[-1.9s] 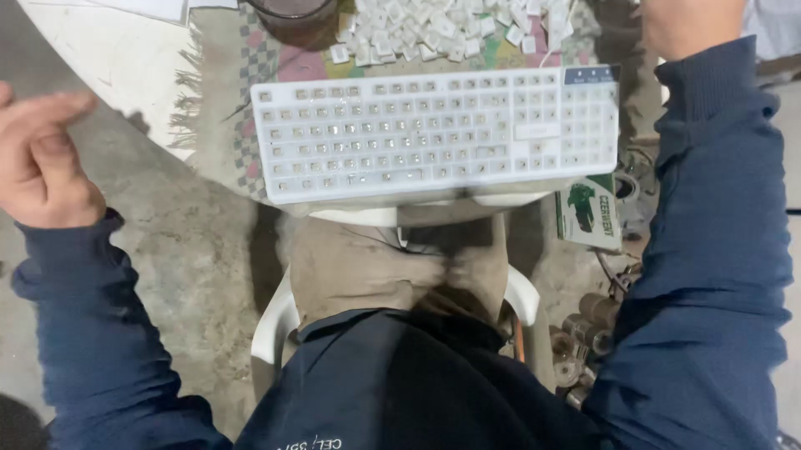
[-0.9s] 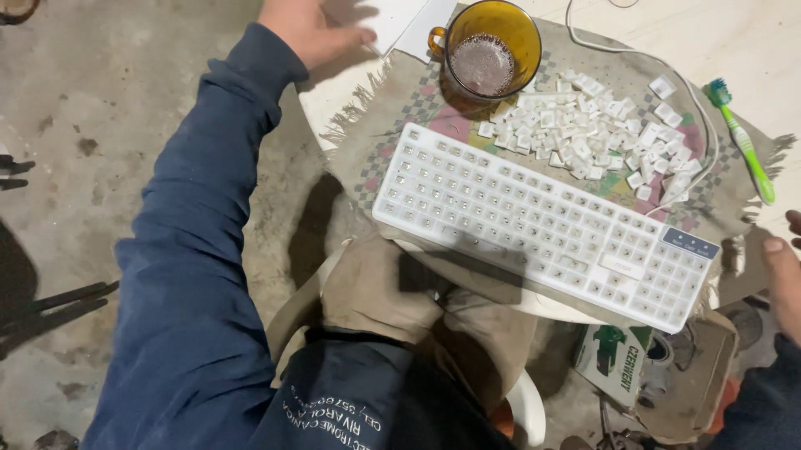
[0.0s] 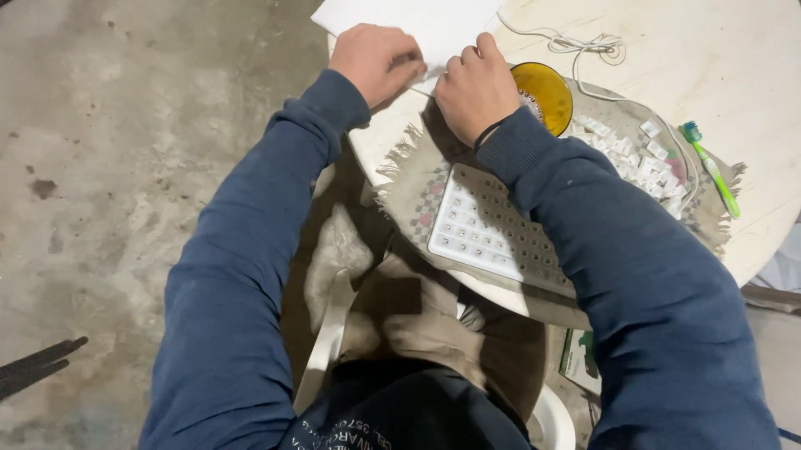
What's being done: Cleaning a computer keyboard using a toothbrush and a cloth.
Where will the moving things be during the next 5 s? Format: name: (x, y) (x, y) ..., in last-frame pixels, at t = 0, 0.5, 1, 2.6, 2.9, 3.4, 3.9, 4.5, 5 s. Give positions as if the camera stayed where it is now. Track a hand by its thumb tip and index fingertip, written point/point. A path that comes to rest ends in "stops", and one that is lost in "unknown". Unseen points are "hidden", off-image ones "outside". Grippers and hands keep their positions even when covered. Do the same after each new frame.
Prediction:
white paper towel: (419, 25) (447, 173) (424, 382) (609, 333) (569, 334) (490, 296) (467, 268) (509, 269) (486, 258)
right hand: (450, 87)/(462, 90) (505, 266)/(497, 248) outside/(496, 440) (601, 350)/(640, 338) (591, 348)/(614, 332) (520, 320)/(547, 292) (449, 306)/(479, 253) (528, 335)/(543, 288) (533, 327)/(531, 276)

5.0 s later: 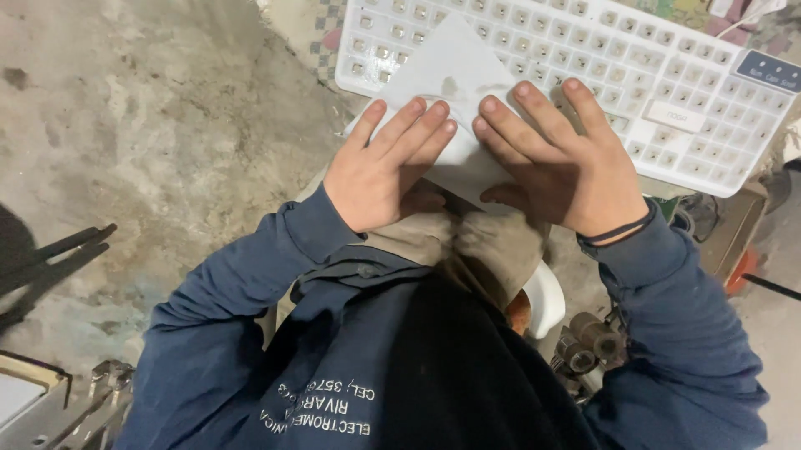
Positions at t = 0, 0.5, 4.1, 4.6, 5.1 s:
white paper towel: (451, 100) (358, 69) (336, 80) (309, 70) (365, 83)
left hand: (437, 197)/(450, 127) (373, 166)/(358, 91) (336, 16)/(331, 7) (313, 3)/(324, 4) (322, 6)/(318, 12)
right hand: (487, 190)/(477, 119) (428, 170)/(367, 87) (370, 151)/(350, 93) (298, 129)/(297, 57) (368, 138)/(376, 67)

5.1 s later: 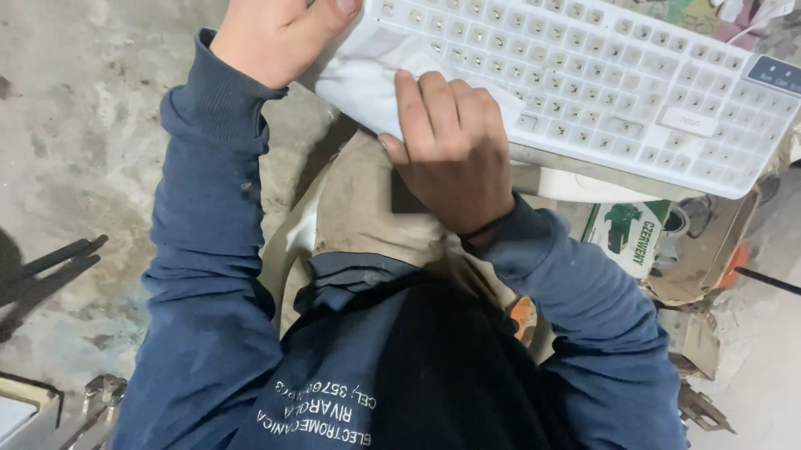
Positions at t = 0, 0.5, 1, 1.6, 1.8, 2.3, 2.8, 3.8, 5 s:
white paper towel: (388, 85) (393, 93) (410, 79) (420, 82) (416, 78) (416, 78) (421, 66) (436, 80) (445, 73)
left hand: (341, 7)/(335, 12) (338, 11)/(336, 11) (395, 159)/(415, 119) (405, 154)/(413, 97) (407, 151)/(414, 98) (411, 160)/(410, 82) (417, 155)/(429, 87) (438, 179)/(448, 98) (460, 139)/(495, 90)
right hand: (388, 140)/(401, 70) (417, 151)/(413, 105) (410, 168)/(418, 111) (412, 173)/(423, 121) (415, 170)/(425, 118) (423, 165)/(441, 111) (417, 160)/(445, 97) (428, 185)/(467, 114) (455, 147)/(496, 97)

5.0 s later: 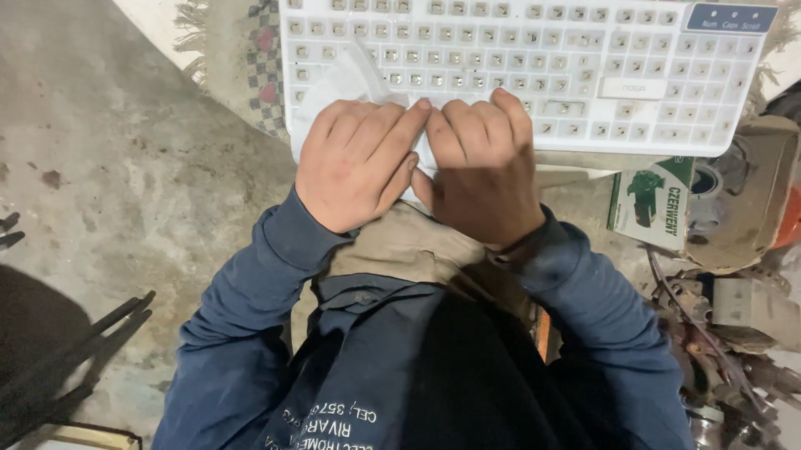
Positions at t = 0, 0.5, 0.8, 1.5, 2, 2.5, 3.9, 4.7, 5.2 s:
white paper towel: (376, 100) (391, 105) (416, 98) (431, 131) (428, 145) (387, 144) (459, 191) (359, 176) (345, 178)
left hand: (410, 155)/(423, 103) (407, 153)/(425, 107) (438, 159)/(463, 119) (421, 207)/(450, 156) (419, 202)/(436, 180) (289, 129)/(281, 97) (400, 214)/(416, 205) (320, 163)/(304, 136) (324, 164)/(307, 130)
right hand: (408, 163)/(431, 108) (415, 170)/(433, 115) (447, 166)/(468, 117) (452, 198)/(471, 133) (448, 191)/(467, 153) (412, 191)/(437, 127) (480, 213)/(486, 174) (410, 187)/(391, 134) (385, 167)/(373, 120)

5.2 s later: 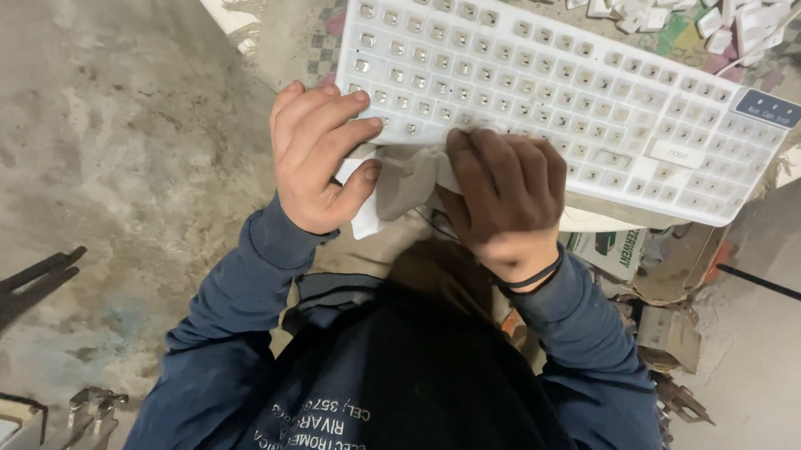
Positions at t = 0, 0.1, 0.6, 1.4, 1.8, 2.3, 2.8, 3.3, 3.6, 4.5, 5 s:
white paper towel: (403, 185) (399, 193) (401, 190) (424, 204) (406, 240) (438, 243) (412, 184) (392, 170) (386, 164) (348, 150) (346, 157)
left hand: (375, 162)/(369, 123) (374, 163)/(369, 124) (361, 162)/(357, 119) (347, 185)/(343, 140) (403, 284)/(395, 230) (408, 259)/(438, 242) (375, 229)/(368, 186) (348, 178)/(323, 138) (352, 181)/(321, 136) (342, 180)/(322, 143) (334, 177)/(304, 137)
right hand: (443, 180)/(456, 135) (447, 185)/(445, 147) (446, 197)/(446, 155) (474, 206)/(464, 172) (445, 250)/(420, 231) (434, 258)/(457, 223) (446, 200)/(450, 156) (418, 183)/(455, 148) (418, 187)/(441, 146) (361, 167)/(372, 105) (360, 173)/(382, 121)

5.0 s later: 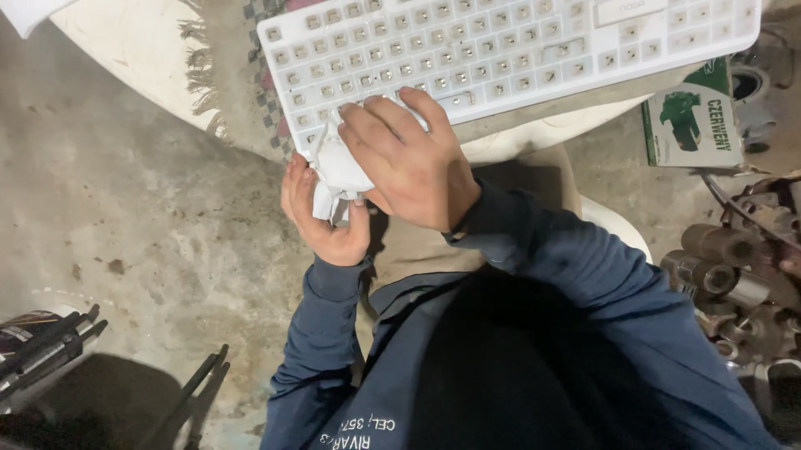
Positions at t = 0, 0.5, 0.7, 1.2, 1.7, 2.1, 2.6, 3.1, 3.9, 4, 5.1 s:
white paper towel: (338, 169) (392, 195) (379, 187) (385, 194) (376, 194) (367, 194) (423, 238) (436, 226) (367, 202) (385, 221) (388, 182)
left hand: (352, 197)/(309, 172) (347, 242)/(288, 210) (340, 235)/(293, 192) (353, 210)/(314, 182) (359, 210)/(319, 183) (359, 211)/(319, 183) (425, 257)/(393, 231) (398, 239)/(402, 213) (339, 213)/(317, 201) (350, 225)/(333, 212) (410, 231)/(387, 191)
right hand: (359, 178)/(350, 125) (423, 178)/(424, 122) (427, 162)/(406, 123) (420, 165)/(415, 131) (416, 158)/(386, 132) (416, 156)/(383, 136) (437, 232)/(417, 217) (451, 173)/(450, 126) (456, 149)/(460, 112) (461, 160)/(465, 121) (427, 148)/(387, 140)

